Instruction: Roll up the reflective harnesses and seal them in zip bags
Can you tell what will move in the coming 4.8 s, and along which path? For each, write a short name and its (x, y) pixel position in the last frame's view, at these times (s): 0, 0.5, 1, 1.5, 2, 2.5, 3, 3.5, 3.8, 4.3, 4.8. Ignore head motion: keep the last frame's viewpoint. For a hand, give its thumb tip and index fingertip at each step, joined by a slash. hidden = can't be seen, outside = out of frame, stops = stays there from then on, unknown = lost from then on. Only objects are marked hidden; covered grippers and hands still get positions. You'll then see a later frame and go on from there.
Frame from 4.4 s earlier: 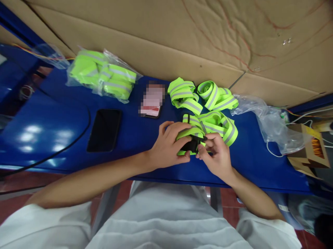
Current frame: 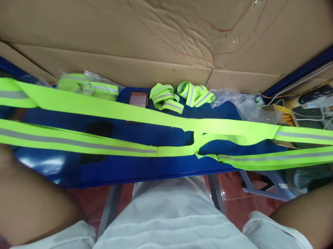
neon green reflective harness with black buckle: hidden hidden (192, 136) (179, 133) (180, 132) (173, 133) (179, 134) (183, 123) (178, 125) (174, 132) (173, 136)

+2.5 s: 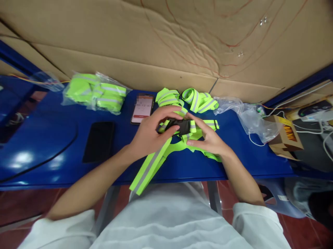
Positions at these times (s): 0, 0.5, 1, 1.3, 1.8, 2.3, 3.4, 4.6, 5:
neon green reflective harness with black buckle: (178, 137) (183, 139) (190, 129) (183, 130) (179, 136) (178, 140) (177, 144) (177, 148) (179, 151)
left hand: (179, 130)/(181, 110) (185, 143)/(183, 108) (183, 127)/(185, 124) (172, 107)/(185, 117) (174, 123)/(174, 126) (180, 131)/(184, 136) (180, 137)/(183, 127) (189, 159)/(191, 154) (187, 160)/(191, 164)
right hand: (185, 142)/(186, 114) (188, 139)/(185, 141) (202, 129)/(195, 127) (195, 120)/(191, 120) (189, 121)/(185, 125) (190, 120)/(186, 125) (179, 133)/(177, 139) (183, 128)/(187, 132) (184, 130)/(184, 128)

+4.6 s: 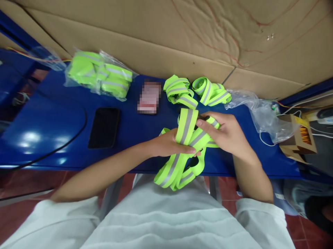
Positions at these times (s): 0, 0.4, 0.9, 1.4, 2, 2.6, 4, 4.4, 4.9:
neon green reflective harness with black buckle: (187, 142) (189, 145) (185, 146) (190, 140) (188, 142) (190, 143) (189, 138) (207, 135) (217, 132)
left hand: (200, 154)/(201, 149) (198, 155)/(200, 160) (194, 150)/(198, 152) (196, 154)/(198, 151) (197, 153)/(199, 157) (195, 159)/(199, 151) (193, 150)/(191, 150) (199, 158)/(205, 147) (193, 164)/(198, 157)
right hand: (197, 121)/(199, 125) (195, 123)/(194, 121) (184, 148)/(180, 126) (195, 129)/(197, 129) (187, 152)/(185, 122) (190, 138)/(188, 127) (185, 150)/(186, 126) (205, 131)/(208, 114) (229, 114)/(229, 108)

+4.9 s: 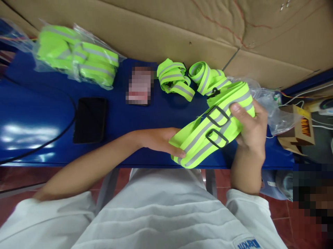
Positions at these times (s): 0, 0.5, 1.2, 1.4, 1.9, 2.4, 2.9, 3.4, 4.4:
neon green reflective harness with black buckle: (214, 124) (211, 116) (197, 126) (195, 131) (191, 129) (185, 133) (186, 130) (191, 126) (188, 126)
left hand: (188, 159)/(193, 151) (191, 143)/(195, 89) (198, 155)/(198, 143) (196, 158)/(197, 148) (192, 148)/(196, 137) (188, 147)/(192, 139) (192, 144)/(193, 134) (190, 151)/(193, 144) (189, 143)/(190, 151)
right hand: (229, 104)/(229, 97) (216, 112)/(221, 96) (194, 117)/(194, 105) (196, 114)/(195, 107) (201, 103)/(189, 104) (194, 122)/(185, 112) (182, 125)/(184, 108) (191, 121)/(192, 116) (192, 114)/(186, 112)

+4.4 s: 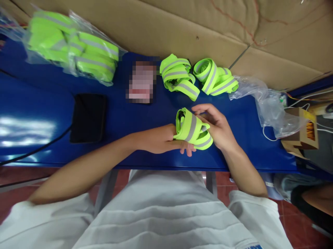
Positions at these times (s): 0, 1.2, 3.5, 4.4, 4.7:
neon green reflective harness with black buckle: (193, 129) (203, 116) (251, 164) (210, 112) (208, 116)
clear plastic zip bag: (248, 88) (248, 88) (177, 135) (174, 117) (176, 112)
left hand: (193, 147)/(193, 155) (194, 123)/(190, 101) (185, 154)/(186, 141) (190, 136)/(186, 98) (193, 131)/(190, 90)
right hand: (197, 116)/(191, 113) (207, 110)/(202, 104) (261, 169)/(248, 145) (212, 109)/(213, 100) unknown

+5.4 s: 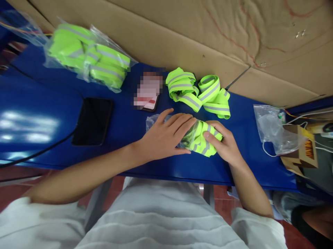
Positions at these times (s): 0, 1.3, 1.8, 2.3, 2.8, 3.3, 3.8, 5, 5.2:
neon green reflective harness with black buckle: (203, 137) (199, 137) (200, 135) (197, 135) (192, 131) (190, 133) (188, 129) (163, 123) (157, 121)
clear plastic zip bag: (166, 129) (162, 123) (164, 122) (162, 124) (158, 124) (159, 125) (166, 126) (168, 127) (166, 129)
left hand: (190, 150)/(196, 120) (187, 141)/(201, 121) (185, 135)/(201, 119) (191, 138)/(207, 124) (192, 145)/(207, 121) (190, 139)/(200, 118) (189, 140)/(202, 117) (192, 141)/(213, 140) (194, 153)/(207, 125)
right hand: (203, 134)/(203, 130) (197, 134)/(202, 127) (196, 135)/(207, 124) (194, 135)/(202, 126) (193, 144)/(198, 121) (189, 144)/(197, 127) (197, 132)/(200, 121) (185, 146)/(183, 146) (193, 154)/(191, 144)

